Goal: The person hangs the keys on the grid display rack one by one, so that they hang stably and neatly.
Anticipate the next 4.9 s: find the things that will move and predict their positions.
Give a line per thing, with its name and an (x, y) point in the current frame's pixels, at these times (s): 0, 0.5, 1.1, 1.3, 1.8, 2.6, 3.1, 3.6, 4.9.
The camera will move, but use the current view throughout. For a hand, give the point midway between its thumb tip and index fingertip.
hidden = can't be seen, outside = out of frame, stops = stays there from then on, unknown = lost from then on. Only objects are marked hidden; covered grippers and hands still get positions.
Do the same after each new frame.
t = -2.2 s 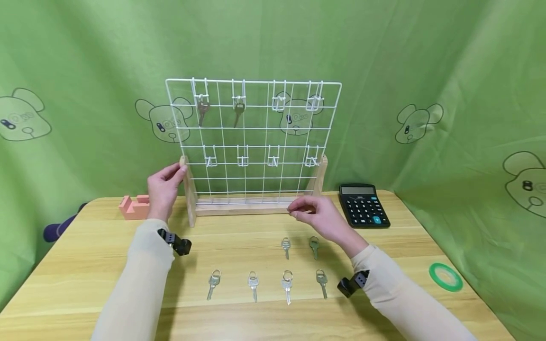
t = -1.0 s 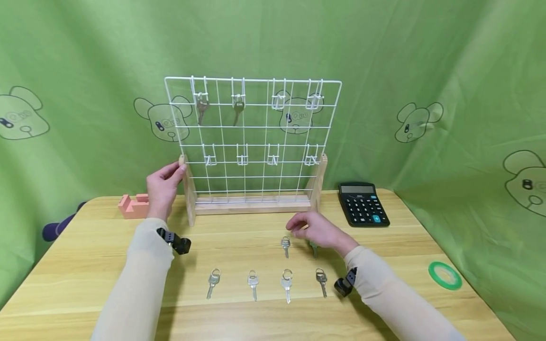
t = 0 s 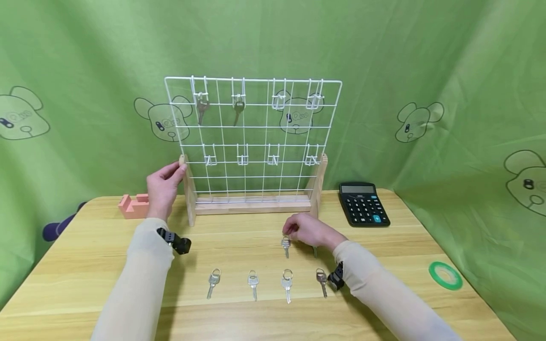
silver key with ring: (286, 246) (286, 246) (286, 247) (285, 248) (283, 244) (283, 233) (282, 232) (280, 230) (280, 212)
right hand: (300, 235) (300, 235) (301, 237) (301, 236) (299, 231) (298, 223) (297, 221) (295, 218) (295, 202)

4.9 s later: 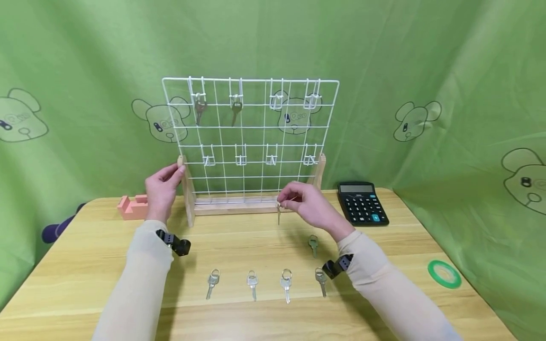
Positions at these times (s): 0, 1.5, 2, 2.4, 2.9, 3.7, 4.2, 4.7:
silver key with ring: (279, 212) (281, 188) (281, 176) (279, 169) (280, 159) (279, 143) (279, 130) (283, 116)
right hand: (294, 202) (297, 174) (297, 163) (296, 157) (295, 148) (297, 133) (296, 121) (298, 107)

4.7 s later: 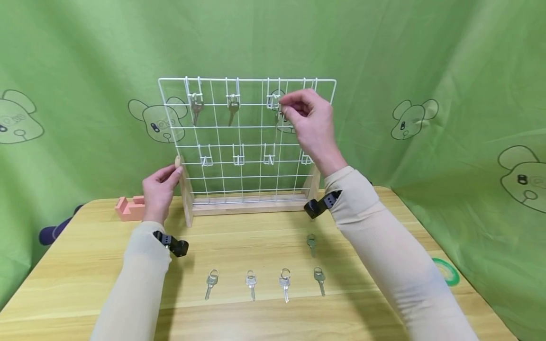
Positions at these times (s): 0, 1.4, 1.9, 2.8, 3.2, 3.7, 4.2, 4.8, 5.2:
right hand: (295, 106) (297, 107) (301, 132) (313, 162) (319, 176) (323, 194) (326, 211) (327, 231) (328, 233)

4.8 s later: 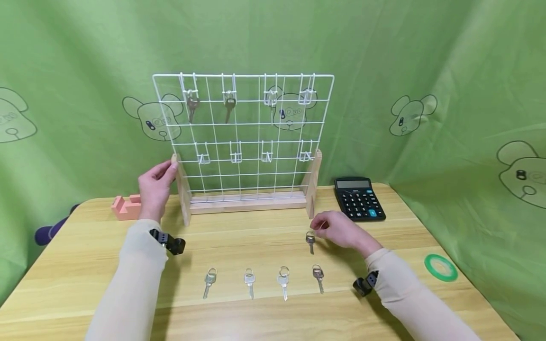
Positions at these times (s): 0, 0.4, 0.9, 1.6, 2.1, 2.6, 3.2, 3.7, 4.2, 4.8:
silver key with ring: (311, 242) (311, 242) (310, 242) (311, 244) (311, 243) (307, 236) (305, 229) (306, 221) (305, 209) (302, 203)
right hand: (326, 229) (326, 231) (325, 231) (326, 234) (325, 230) (321, 225) (320, 220) (322, 210) (320, 200) (318, 192)

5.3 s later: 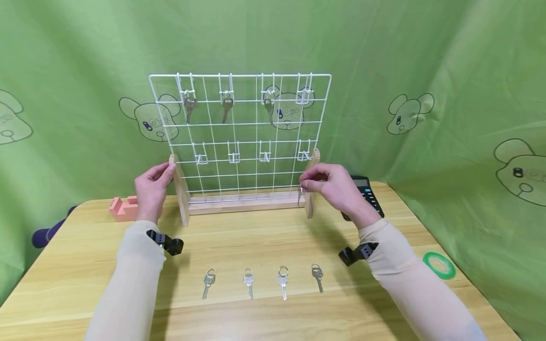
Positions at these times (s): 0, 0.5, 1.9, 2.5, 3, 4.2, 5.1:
silver key with ring: (300, 193) (302, 180) (302, 155) (306, 139) (308, 117) (311, 106) (303, 106)
right hand: (315, 182) (316, 168) (318, 143) (323, 124) (327, 106) (328, 93) (330, 111)

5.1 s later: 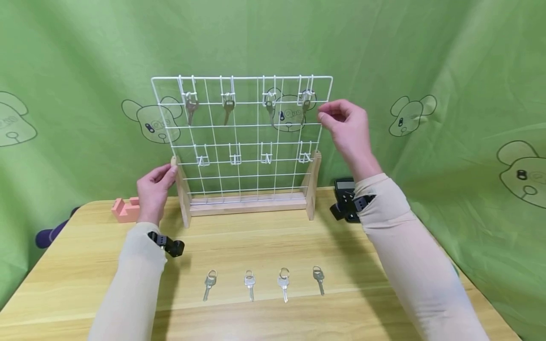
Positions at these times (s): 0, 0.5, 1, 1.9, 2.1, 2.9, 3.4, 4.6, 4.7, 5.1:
right hand: (331, 113) (322, 150) (304, 179) (269, 219) (262, 226) (242, 248) (233, 261) (229, 269) stops

